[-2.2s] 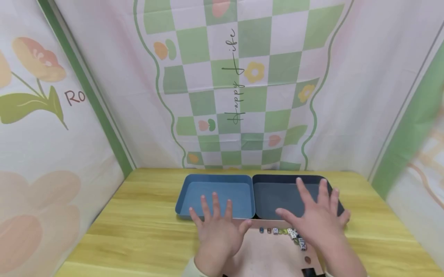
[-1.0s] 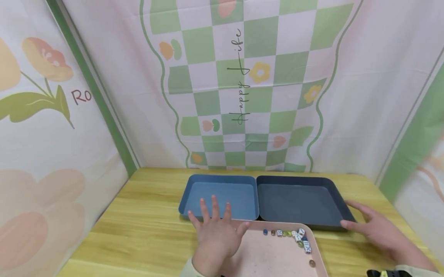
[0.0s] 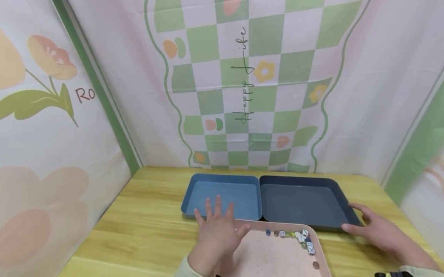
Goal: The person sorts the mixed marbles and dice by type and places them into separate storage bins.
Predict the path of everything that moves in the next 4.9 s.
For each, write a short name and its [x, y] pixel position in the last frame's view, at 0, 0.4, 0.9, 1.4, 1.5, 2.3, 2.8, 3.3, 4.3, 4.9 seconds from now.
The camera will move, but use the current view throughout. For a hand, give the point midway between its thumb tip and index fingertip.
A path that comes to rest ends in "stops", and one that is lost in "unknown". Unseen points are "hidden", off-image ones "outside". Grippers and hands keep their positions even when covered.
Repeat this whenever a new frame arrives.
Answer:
left hand: [250, 213] [255, 201] [269, 214] [279, 226] [279, 226] [289, 221] [286, 231] [283, 233] [280, 234] [278, 235]

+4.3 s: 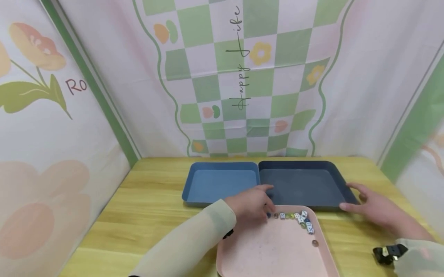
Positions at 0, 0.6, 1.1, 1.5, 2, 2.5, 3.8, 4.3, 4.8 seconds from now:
blue glass marble: [269, 215] [268, 215] [267, 215] [266, 215] [267, 214] [267, 214] [249, 181] [237, 174] [235, 174]
left hand: [280, 216] [278, 217] [278, 216] [277, 217] [278, 217] [278, 217] [260, 183] [248, 174] [246, 174]

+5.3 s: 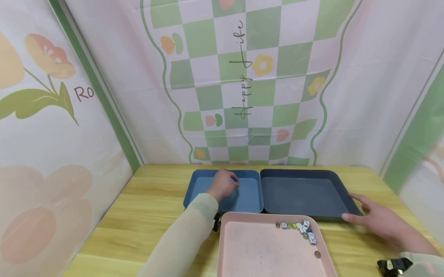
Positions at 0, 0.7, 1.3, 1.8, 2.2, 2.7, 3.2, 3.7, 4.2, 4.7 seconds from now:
left hand: [248, 184] [246, 177] [247, 179] [259, 183] [271, 190] [304, 210] [317, 232] [322, 241] [323, 246] [327, 252]

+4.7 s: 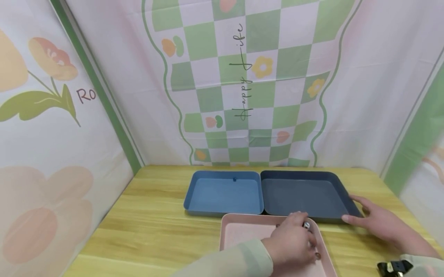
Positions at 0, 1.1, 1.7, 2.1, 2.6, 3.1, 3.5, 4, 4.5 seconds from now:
amber glass marble: [318, 256] [317, 258] hidden hidden hidden hidden [307, 236] [294, 223] [274, 206]
left hand: [327, 253] [328, 261] [329, 262] [327, 261] [330, 259] [326, 251] [319, 240] [305, 224] [284, 208]

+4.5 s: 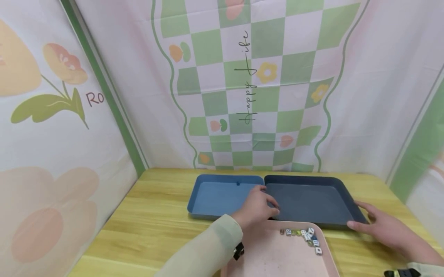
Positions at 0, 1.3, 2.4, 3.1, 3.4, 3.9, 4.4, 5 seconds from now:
amber glass marble: [279, 209] [252, 191] [260, 199] stops
left hand: [288, 212] [262, 191] [259, 187] [261, 188] [267, 190] [287, 203] [296, 225] [297, 233]

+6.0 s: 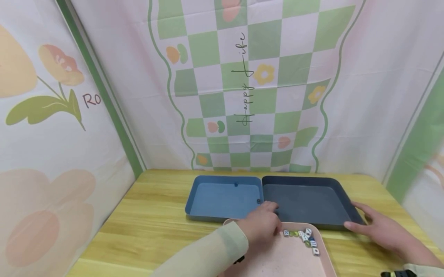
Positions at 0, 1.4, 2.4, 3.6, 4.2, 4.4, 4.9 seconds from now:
brown glass marble: [280, 233] [276, 235] [282, 220] [253, 184] [248, 183] [247, 183] hidden
left hand: [286, 236] [288, 241] [292, 223] [264, 185] [258, 184] [258, 184] [257, 180]

